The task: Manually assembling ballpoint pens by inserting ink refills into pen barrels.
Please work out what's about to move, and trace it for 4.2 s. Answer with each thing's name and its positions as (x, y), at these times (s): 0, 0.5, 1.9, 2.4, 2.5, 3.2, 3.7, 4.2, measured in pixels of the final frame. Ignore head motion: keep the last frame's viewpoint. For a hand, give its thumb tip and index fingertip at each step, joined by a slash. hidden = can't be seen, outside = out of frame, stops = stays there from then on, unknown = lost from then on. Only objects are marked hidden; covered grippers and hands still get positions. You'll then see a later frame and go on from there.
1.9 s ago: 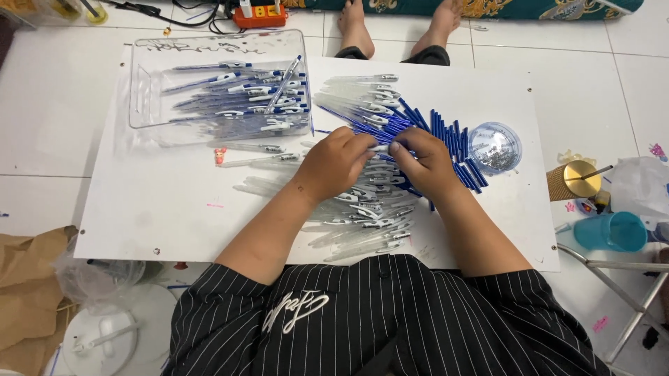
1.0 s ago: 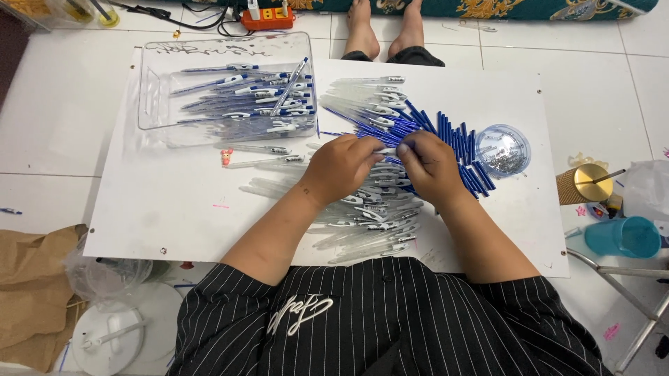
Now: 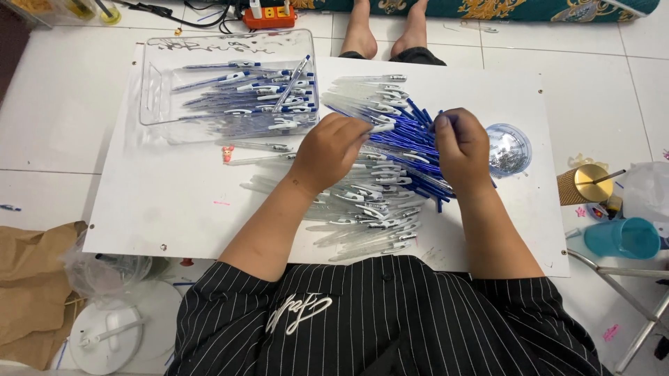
clear pen with white clip: (374, 128) (384, 138) hidden hidden hidden hidden hidden hidden
left hand: (366, 136)/(371, 127) (374, 142)/(377, 133) (296, 94)/(302, 82) (351, 140)/(366, 132) (348, 143)/(366, 134) (352, 142)/(359, 141) (353, 132)/(363, 130) (350, 120)/(361, 110)
right hand: (444, 117)/(431, 128) (411, 136)/(409, 135) (547, 281)/(581, 320) (477, 99)/(471, 87) (473, 101)/(468, 91) (434, 131)/(429, 119) (417, 140)/(418, 126) (422, 137)/(421, 125)

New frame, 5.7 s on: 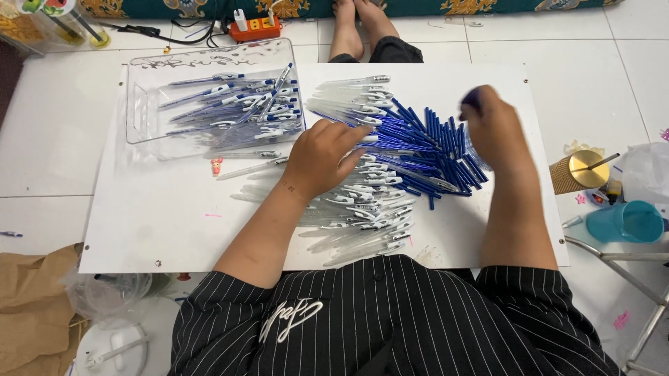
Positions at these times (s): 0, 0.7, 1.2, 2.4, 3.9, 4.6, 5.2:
left hand: (355, 147)/(368, 129) (371, 152)/(383, 138) (367, 148)/(385, 135) (360, 137)/(361, 129) (362, 144)/(369, 133) (361, 137)/(361, 128) (363, 139)/(363, 131)
right hand: (462, 114)/(464, 107) (393, 148)/(392, 141) (395, 147)/(392, 141) (408, 144)/(403, 136) (405, 131)/(397, 130) (434, 113)/(439, 97) (443, 126)/(447, 121)

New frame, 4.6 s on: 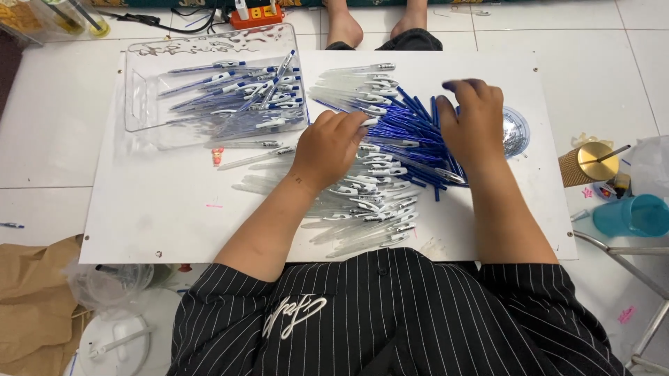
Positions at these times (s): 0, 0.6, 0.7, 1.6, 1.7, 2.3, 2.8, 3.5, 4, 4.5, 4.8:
clear pen barrel with white clip: (365, 123) (369, 126) (370, 126) (371, 129) (372, 129) (373, 133) (373, 135) (377, 139) hidden hidden hidden
blue pen plunger tube: hidden (448, 111) (448, 112) (394, 127) (393, 128) (389, 129) (392, 134) (392, 137) hidden hidden hidden
left hand: (364, 128)/(365, 118) (366, 129)/(366, 121) (366, 130)/(367, 121) (369, 132)/(374, 120) (369, 132)/(374, 121) (370, 137)/(376, 126) (372, 139)/(373, 131) (373, 142)/(375, 133) (288, 94)/(296, 65) (363, 154)/(359, 145) (356, 148)/(357, 144)
right hand: (440, 102)/(445, 87) (449, 117)/(452, 111) (446, 118)/(452, 111) (400, 127)/(396, 118) (400, 126)/(396, 118) (394, 137)/(390, 122) (402, 137)/(395, 119) (396, 132)/(396, 137) (465, 81)/(467, 79) (460, 87)/(460, 87) (481, 90)/(487, 92)

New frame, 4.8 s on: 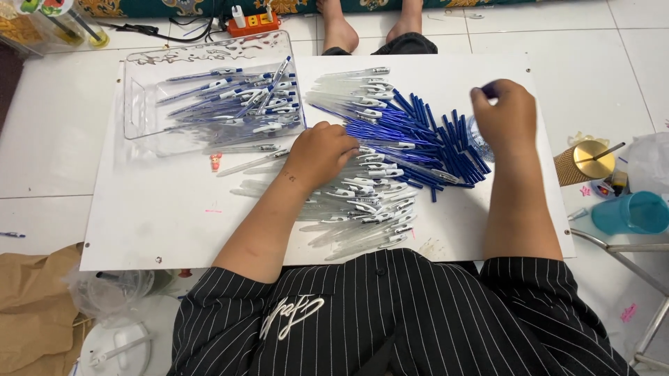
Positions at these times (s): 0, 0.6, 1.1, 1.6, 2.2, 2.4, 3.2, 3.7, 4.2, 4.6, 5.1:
clear pen barrel with white clip: hidden hidden (348, 151) (365, 147) (369, 147) (368, 146) (356, 132) (351, 126) (354, 128) (354, 131) (365, 138)
thin blue ink refill: hidden hidden hidden hidden hidden hidden (390, 130) (395, 117) (395, 116) (396, 117) (383, 126)
left hand: (354, 151)/(354, 147) (346, 151)/(338, 152) (347, 151)/(346, 152) (372, 151)/(371, 138) (373, 152)/(376, 137) (371, 151)/(375, 138) (363, 136)/(359, 125) (356, 131)/(353, 118) (357, 134)/(355, 121) (356, 134)/(355, 123) (365, 140)/(367, 128)
right hand: (476, 92)/(482, 95) (477, 133)/(486, 129) (476, 132)/(484, 123) (434, 110)/(436, 98) (384, 144)/(381, 137) (382, 147)/(379, 134) (409, 137)/(406, 129) (434, 111)/(427, 106) (435, 107)/(429, 104) (434, 104)/(429, 105) (401, 124)/(397, 114)

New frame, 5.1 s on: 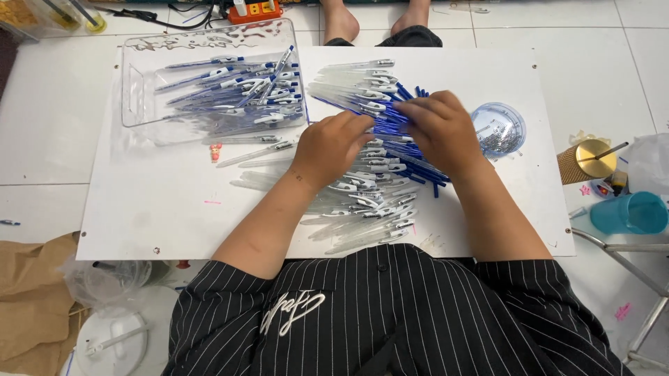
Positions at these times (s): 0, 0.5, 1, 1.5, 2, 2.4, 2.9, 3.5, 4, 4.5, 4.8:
blue pen plunger tube: hidden (438, 105) (432, 91) (383, 121) (386, 121) (387, 123) stops
left hand: (367, 131)/(369, 119) (362, 123)/(359, 110) (364, 124)/(363, 112) (364, 127)/(373, 118) (360, 124)/(367, 114) (365, 128)/(366, 118) (363, 130)/(365, 118) (369, 138)/(373, 126) stops
right hand: (404, 116)/(399, 105) (439, 110)/(442, 105) (437, 101)/(438, 94) (394, 129)/(386, 120) (400, 124)/(395, 114) (404, 120)/(397, 112) (403, 122)/(395, 116) (396, 130)/(389, 125) (396, 126)/(389, 120) (390, 133)/(383, 130) (391, 129)/(386, 120)

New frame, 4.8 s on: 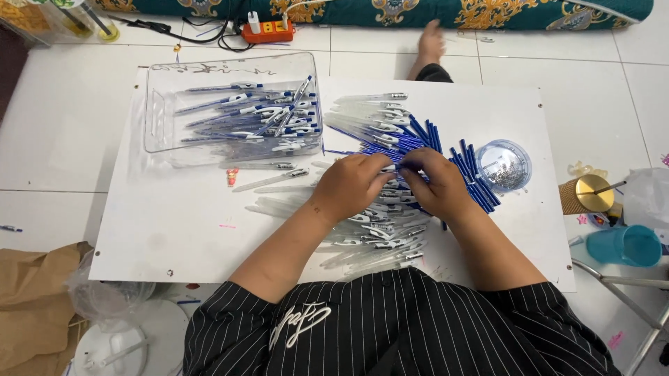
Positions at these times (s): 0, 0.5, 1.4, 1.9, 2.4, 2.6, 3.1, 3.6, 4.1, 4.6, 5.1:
left hand: (387, 174)/(389, 162) (384, 176)/(390, 163) (383, 173)/(385, 163) (383, 173)/(384, 168) (386, 163)/(386, 161) (385, 163)/(385, 160) (383, 167)/(391, 156) (383, 167)/(392, 153) (383, 169)/(394, 157) (386, 169)/(394, 154) (383, 169)/(396, 150)

